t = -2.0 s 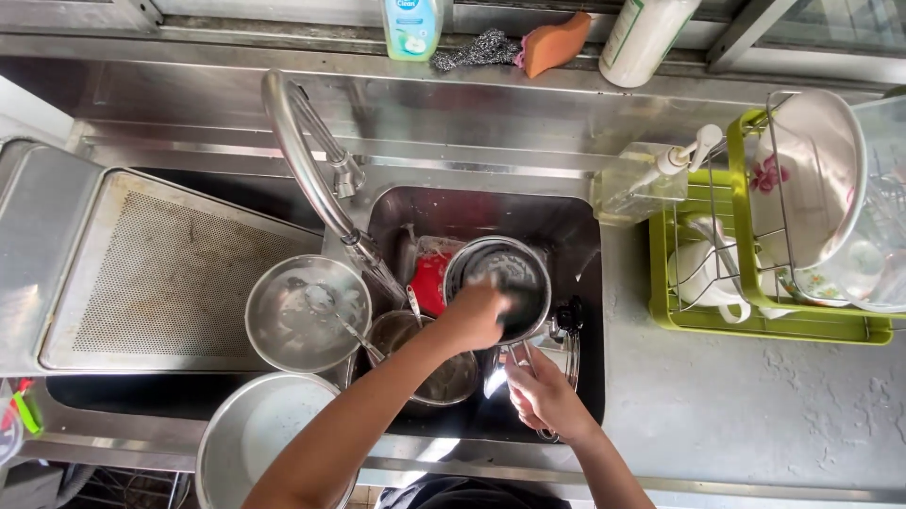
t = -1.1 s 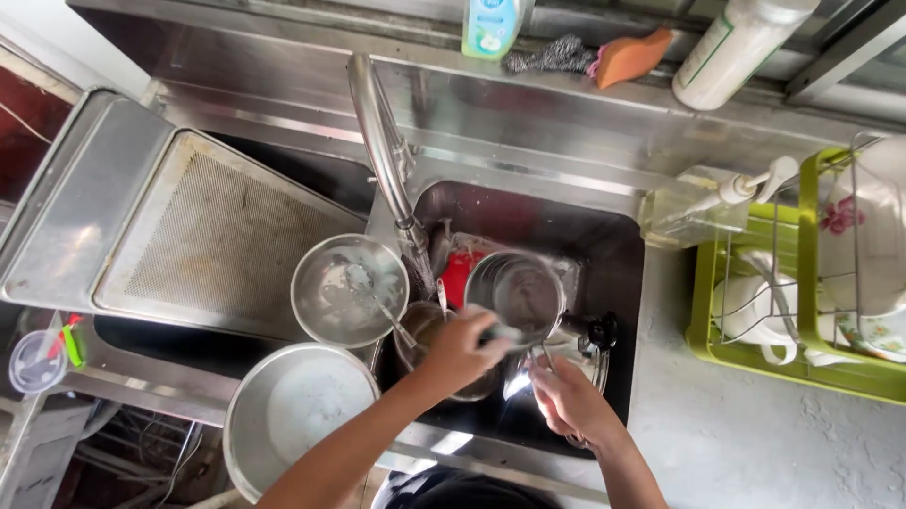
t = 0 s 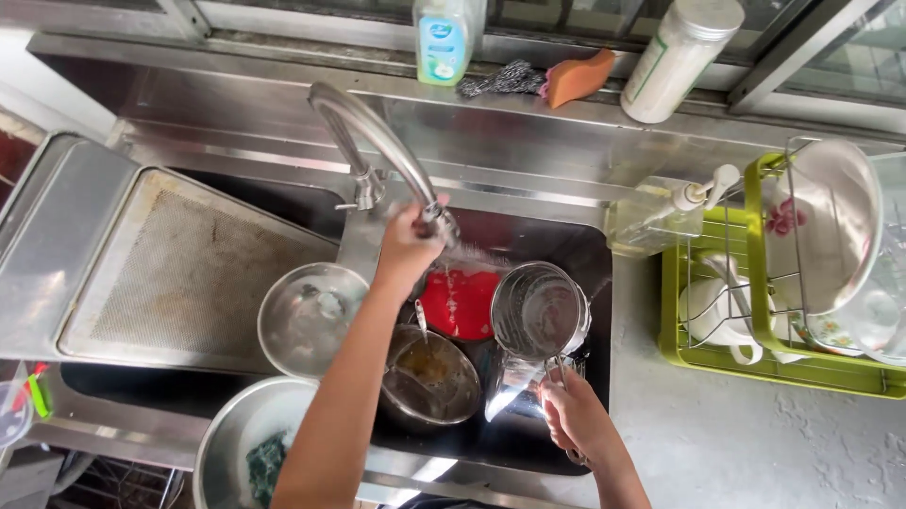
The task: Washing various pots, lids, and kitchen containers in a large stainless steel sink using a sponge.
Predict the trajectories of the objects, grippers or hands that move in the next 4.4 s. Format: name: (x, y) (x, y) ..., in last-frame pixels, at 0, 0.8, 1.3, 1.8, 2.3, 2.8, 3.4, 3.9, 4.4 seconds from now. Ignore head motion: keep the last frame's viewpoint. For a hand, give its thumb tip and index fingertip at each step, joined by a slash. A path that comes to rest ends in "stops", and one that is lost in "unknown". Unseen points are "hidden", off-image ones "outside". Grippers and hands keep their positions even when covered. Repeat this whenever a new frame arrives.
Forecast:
small steel saucepan: (541, 311) (537, 316) (548, 312) (543, 313) (547, 319) (543, 321) (536, 330) (536, 330) (515, 324)
left hand: (444, 231)/(447, 200) (445, 270)/(443, 268) (449, 266)/(445, 264) (450, 223)/(453, 230) (451, 224)/(454, 221) (453, 220)/(462, 226) (435, 233)/(449, 235) (420, 244)/(433, 247) (378, 183)/(395, 187)
right hand: (545, 383)/(545, 393) (545, 387)/(545, 393) (554, 385)/(553, 392) (549, 384)/(546, 392) (553, 393)/(550, 400) (548, 395)/(547, 399) (543, 403)/(539, 407) (543, 403)/(539, 407) (526, 395)/(524, 396)

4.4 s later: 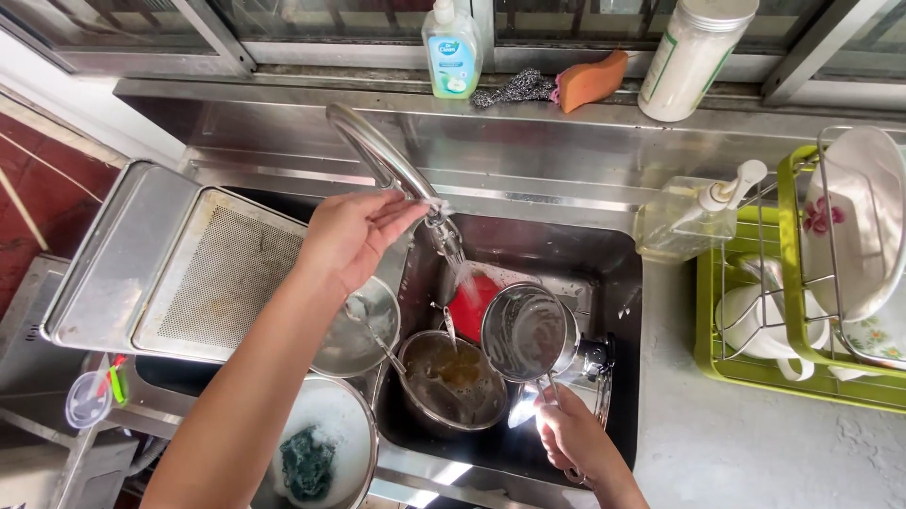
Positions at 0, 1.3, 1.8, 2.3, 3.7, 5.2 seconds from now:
small steel saucepan: (529, 332) (475, 319) (447, 327) (463, 316) (518, 266) (469, 292)
chrome faucet spout with spray head: (394, 160) (389, 177) (387, 181) (387, 184) (363, 194) (370, 185)
left hand: (386, 196)/(404, 199) (449, 249)/(447, 257) (444, 256)/(436, 262) (443, 254)/(438, 262) (424, 252)/(426, 256) (427, 243)/(433, 242)
right hand: (540, 404)/(538, 406) (489, 343)/(496, 343) (467, 355)/(469, 357) (475, 354)/(478, 364) (499, 335)/(504, 329) (512, 335)/(498, 311)

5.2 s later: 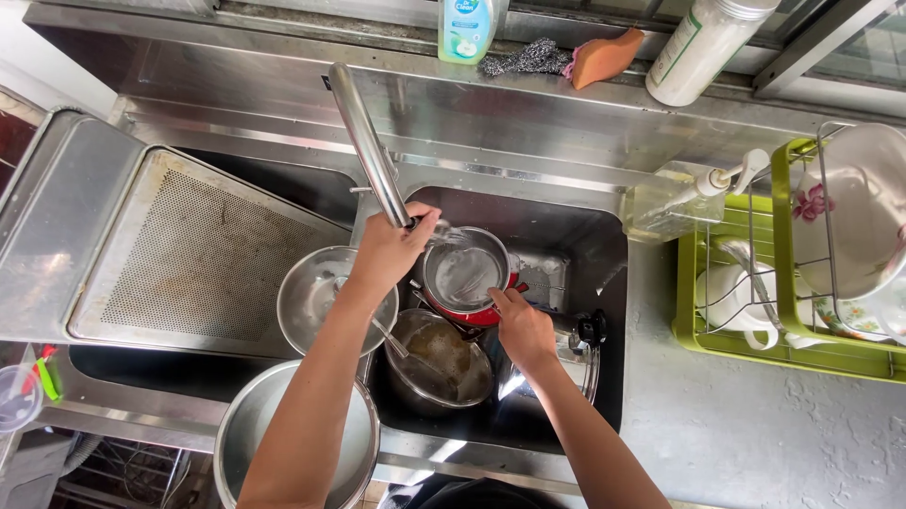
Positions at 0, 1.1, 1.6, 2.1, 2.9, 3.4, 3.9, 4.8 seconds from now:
small steel saucepan: (466, 270) (465, 258) (447, 275) (447, 281) (465, 289) (469, 276) (483, 284) (468, 293)
left hand: (437, 219)/(440, 217) (439, 239)/(440, 248) (442, 239)/(447, 245) (448, 238)/(455, 248) (443, 237)/(447, 243) (435, 231)/(436, 234) (443, 229)/(442, 238) (440, 223)/(441, 225)
right hand: (509, 314)/(495, 290) (475, 311)/(467, 304) (474, 283)/(463, 280) (481, 283)/(475, 282) (472, 295)/(455, 294) (489, 312)/(489, 310) (492, 331)/(495, 347) (511, 354)/(513, 345)

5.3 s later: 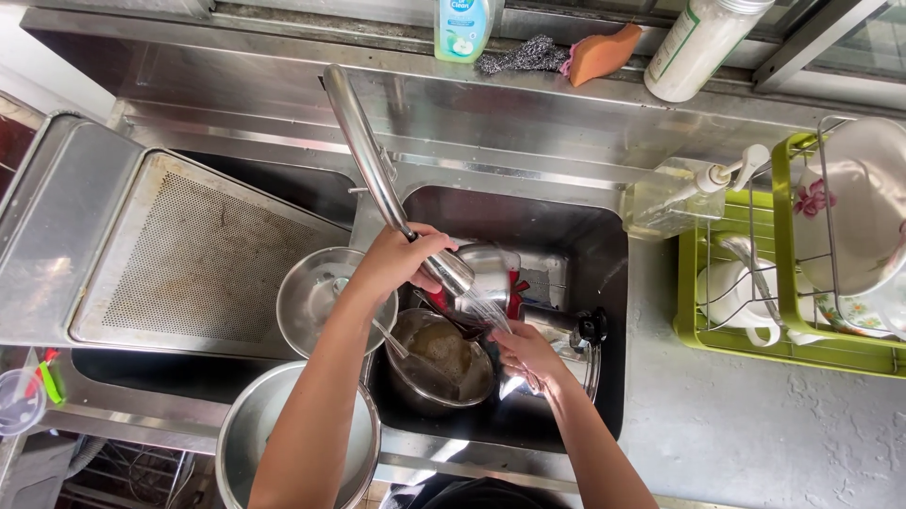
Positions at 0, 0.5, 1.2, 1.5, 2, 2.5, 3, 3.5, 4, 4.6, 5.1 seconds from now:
small steel saucepan: (480, 283) (489, 277) (496, 280) (526, 288) (564, 354) (900, 446) (870, 339) (822, 332) (846, 338) stops
chrome faucet spout with spray head: (368, 154) (368, 151) (382, 153) (405, 161) (406, 164) (376, 164) (376, 164) (376, 164) (376, 164) (378, 157) (382, 149)
metal spoon: (386, 335) (386, 335) (386, 335) (386, 335) (386, 335) (386, 335) (386, 335) (386, 335) (381, 323) (465, 317) (473, 312)
left hand: (449, 242)/(453, 250) (436, 236)/(438, 244) (450, 218)/(460, 218) (455, 232)/(457, 238) (455, 276)/(458, 247) (415, 241)/(436, 239) (393, 252)/(417, 235) (424, 283)/(421, 269) (380, 309)/(330, 298) (427, 244)/(389, 209) (449, 232)/(441, 232)
right hand: (495, 336)/(496, 340) (510, 328)/(494, 340) (534, 343)/(532, 311) (535, 345)/(537, 315) (558, 401)/(537, 411) (825, 488)/(795, 494) (851, 366)/(833, 380) (807, 365)/(811, 396) (511, 356)/(518, 352) (451, 281)/(442, 287) (460, 279)/(452, 264)

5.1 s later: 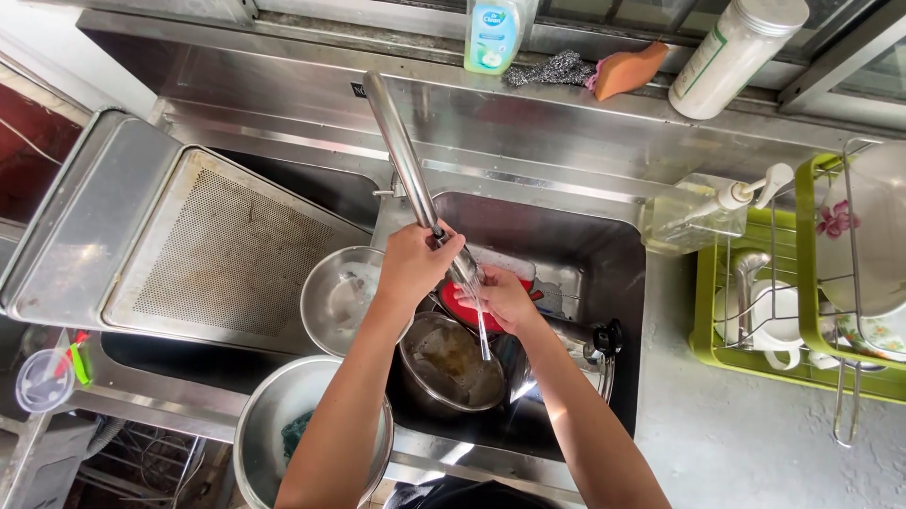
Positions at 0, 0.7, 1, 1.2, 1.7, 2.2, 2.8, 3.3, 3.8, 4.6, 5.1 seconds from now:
metal spoon: (480, 320) (479, 311) (484, 317) (484, 313) (483, 338) (483, 345) (507, 291) (805, 391) (730, 355) (666, 444) (666, 444)
small steel bowl: (354, 301) (354, 301) (354, 301) (354, 301) (354, 301) (354, 301) (354, 301) (354, 301) (354, 301) (359, 306) (473, 323)
left hand: (462, 240)/(454, 240) (464, 234)/(460, 233) (464, 234)/(461, 235) (464, 239)/(460, 245) (460, 235)/(453, 248) (461, 238)/(458, 242) (461, 246)/(457, 248) (456, 242)/(451, 246) (443, 242)/(436, 237) (433, 239)/(426, 236) (436, 235)/(428, 231)
right hand: (468, 287)/(462, 272) (473, 273)/(464, 259) (485, 264)/(473, 274) (484, 270)/(472, 270) (471, 279)/(467, 262) (466, 276)/(460, 266) (515, 285)/(509, 280) (840, 440)/(847, 436) (750, 370)/(766, 386) (392, 351)/(396, 346) (479, 384)/(489, 372)

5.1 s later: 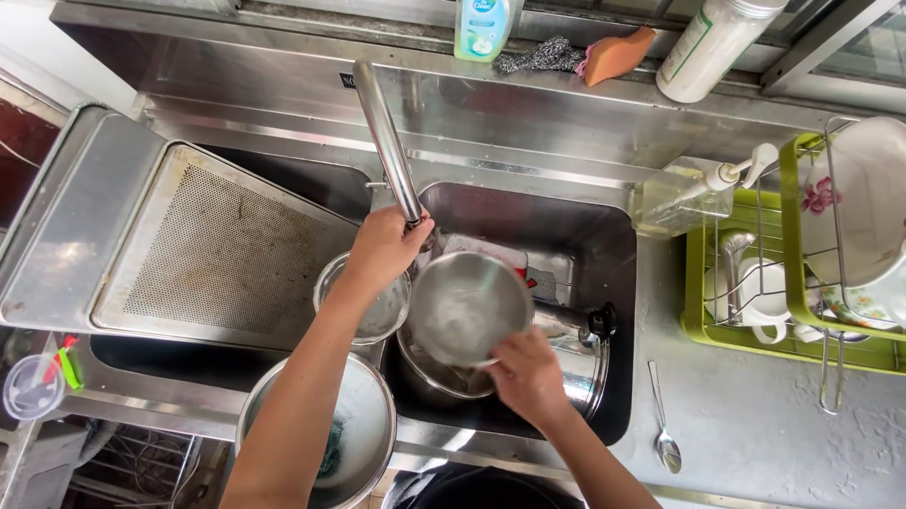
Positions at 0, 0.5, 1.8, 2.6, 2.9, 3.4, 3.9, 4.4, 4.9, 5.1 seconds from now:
chrome faucet spout with spray head: (391, 146) (388, 143) (394, 147) (401, 147) (390, 143) (394, 149) (399, 144) (398, 145) (415, 136) (418, 135)
small steel bowl: (470, 308) (487, 286) (486, 277) (503, 277) (501, 283) (514, 282) (491, 295) (492, 291) (482, 277) (490, 273)
left hand: (430, 221)/(422, 218) (458, 223)/(460, 227) (458, 228)/(455, 232) (458, 231)/(457, 237) (444, 232)/(444, 228) (455, 236)/(454, 243) (459, 221)/(456, 219) (451, 240)/(447, 248) (445, 235)/(436, 237) (445, 234)/(436, 236)
right hand: (479, 367)/(488, 356) (522, 286)/(510, 300) (530, 276)/(517, 289) (543, 271)/(509, 280) (550, 289)/(506, 295) (499, 329)/(511, 316) (488, 346)/(494, 323) (487, 340)/(495, 322) (498, 330)/(499, 305) (487, 324)/(490, 309)

